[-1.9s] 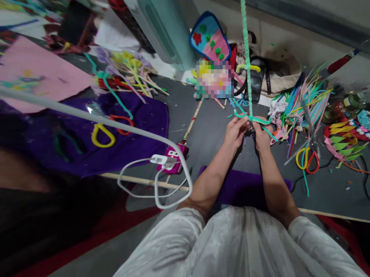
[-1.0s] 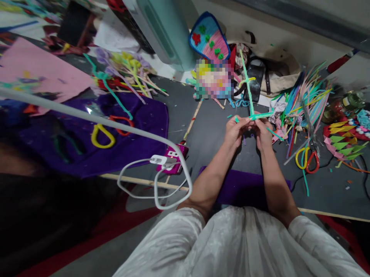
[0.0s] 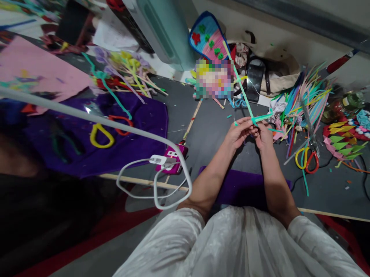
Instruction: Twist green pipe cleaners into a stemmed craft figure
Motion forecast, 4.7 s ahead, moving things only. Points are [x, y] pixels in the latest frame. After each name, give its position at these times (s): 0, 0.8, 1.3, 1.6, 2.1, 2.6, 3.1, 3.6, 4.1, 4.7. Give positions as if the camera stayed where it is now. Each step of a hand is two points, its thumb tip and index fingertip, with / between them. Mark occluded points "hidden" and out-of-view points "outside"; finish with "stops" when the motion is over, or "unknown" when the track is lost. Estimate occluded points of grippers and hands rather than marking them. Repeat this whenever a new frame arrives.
green pipe cleaner figure with long stem: [248, 105] [247, 107] [251, 110] [253, 109] [248, 104] [250, 103] [256, 107] [252, 106] [253, 103] [257, 103]
left hand: [254, 122]/[251, 119] [251, 122]/[248, 121] [253, 131]/[251, 130] [254, 127]/[251, 126] [253, 122]/[249, 118] [252, 124]/[250, 120] [253, 127]/[251, 122] [252, 124]/[246, 122] [251, 124]/[248, 121] [254, 124]/[251, 124]
right hand: [253, 120]/[256, 123] [251, 122]/[255, 124] [256, 123]/[259, 123] [257, 119]/[259, 117] [259, 118]/[257, 118] [255, 119]/[254, 114] [257, 120]/[255, 120] [256, 120]/[255, 121] [251, 121]/[249, 120] [253, 119]/[252, 119]

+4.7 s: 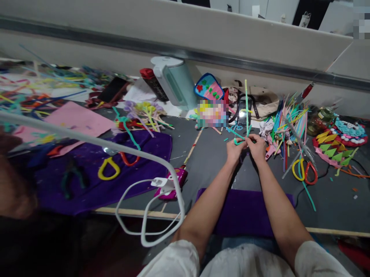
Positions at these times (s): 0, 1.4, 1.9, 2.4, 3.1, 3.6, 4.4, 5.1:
left hand: [248, 141]/[246, 143] [243, 138]/[239, 140] [241, 137]/[239, 138] [243, 137]/[239, 139] [243, 136]/[240, 138] stops
right hand: [247, 137]/[246, 138] [252, 136]/[252, 136] [250, 136]/[247, 136] [253, 133]/[258, 129] [247, 133]/[250, 137] stops

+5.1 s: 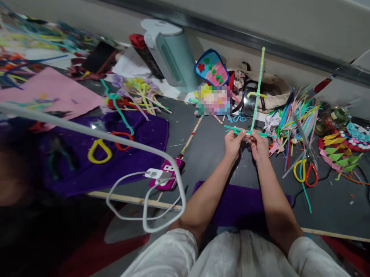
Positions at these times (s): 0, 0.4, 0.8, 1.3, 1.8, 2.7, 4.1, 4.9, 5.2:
left hand: [248, 130]/[244, 131] [248, 131]/[245, 132] [247, 130]/[244, 131] [241, 126]/[241, 130] [242, 127]/[241, 129] [240, 128]/[240, 130] [238, 127]/[237, 128] stops

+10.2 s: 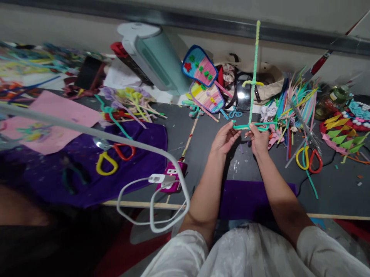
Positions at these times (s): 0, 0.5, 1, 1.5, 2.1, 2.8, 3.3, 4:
green pipe cleaner figure with long stem: [251, 112] [250, 111] [243, 111] [243, 112] [247, 112] [243, 112] [244, 113] [249, 114]
left hand: [235, 121]/[233, 123] [235, 122]/[233, 124] [236, 123]/[231, 127] [232, 123]/[233, 126] [232, 123]/[230, 129] [234, 123]/[232, 126] [230, 125]/[231, 126] [244, 127]/[241, 132]

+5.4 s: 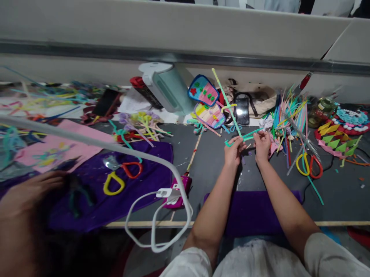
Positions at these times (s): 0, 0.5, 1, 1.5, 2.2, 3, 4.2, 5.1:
green pipe cleaner figure with long stem: [236, 126] [237, 126] [240, 123] [242, 123] [245, 123] [249, 123] [239, 124] [235, 125]
right hand: [255, 133]/[258, 133] [256, 133]/[257, 138] [256, 133]/[258, 137] [252, 133]/[257, 133] [251, 132]/[254, 135] [249, 133]/[253, 138] [246, 135]/[249, 134] [249, 132]/[250, 135]

